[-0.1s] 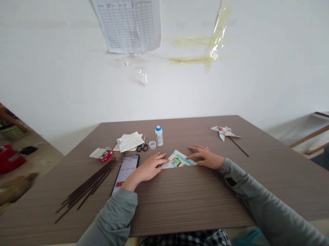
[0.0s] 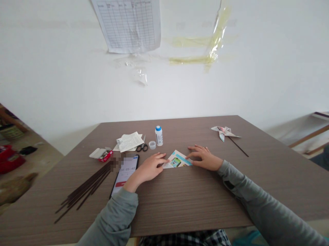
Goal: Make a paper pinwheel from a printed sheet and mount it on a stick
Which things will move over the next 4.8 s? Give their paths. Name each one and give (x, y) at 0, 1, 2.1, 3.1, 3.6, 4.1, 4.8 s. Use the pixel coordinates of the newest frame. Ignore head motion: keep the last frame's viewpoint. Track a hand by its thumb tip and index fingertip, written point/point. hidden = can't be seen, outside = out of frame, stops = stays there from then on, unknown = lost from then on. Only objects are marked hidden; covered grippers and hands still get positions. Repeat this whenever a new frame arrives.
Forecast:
left hand: (161, 167)/(170, 163) (171, 166)/(169, 162) (159, 169)/(170, 161) (165, 165)/(170, 162) stops
right hand: (189, 164)/(183, 159) (180, 165)/(182, 158) (195, 166)/(185, 157) (188, 162)/(185, 158) (187, 161)/(183, 156) stops

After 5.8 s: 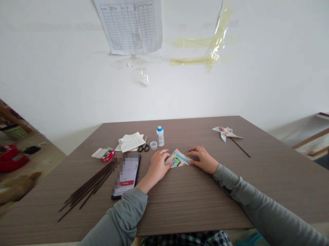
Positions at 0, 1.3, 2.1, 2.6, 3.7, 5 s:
colorful printed paper square: (178, 159) (181, 165) (181, 165) (183, 166) (183, 174) (179, 158)
left hand: (170, 164)/(173, 159) (172, 164)/(174, 164) (171, 157)/(173, 162) (173, 168)/(175, 162) (173, 170)/(175, 161) (171, 165)/(175, 159)
right hand: (187, 162)/(183, 157) (184, 161)/(182, 157) (183, 160)/(184, 163) (182, 162)/(185, 164) (185, 173)/(184, 167) (186, 166)/(186, 161)

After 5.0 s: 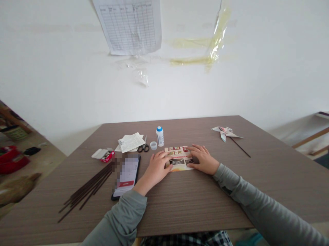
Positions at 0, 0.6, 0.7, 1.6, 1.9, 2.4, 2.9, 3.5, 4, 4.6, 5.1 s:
left hand: (170, 165)/(174, 159) (165, 163)/(174, 157) (163, 163)/(174, 158) (174, 178)/(177, 161) (174, 175)/(177, 162) (171, 163)/(176, 162) (168, 160)/(168, 166) (165, 161)/(172, 158) stops
right hand: (186, 166)/(186, 161) (185, 169)/(184, 164) (185, 169)/(183, 164) (184, 171)/(180, 163) (184, 174)/(181, 163) (185, 167)/(182, 166) (187, 156)/(184, 156) (186, 158)/(181, 156) (187, 157)/(182, 154) (189, 157)/(183, 157) (189, 157)/(184, 157)

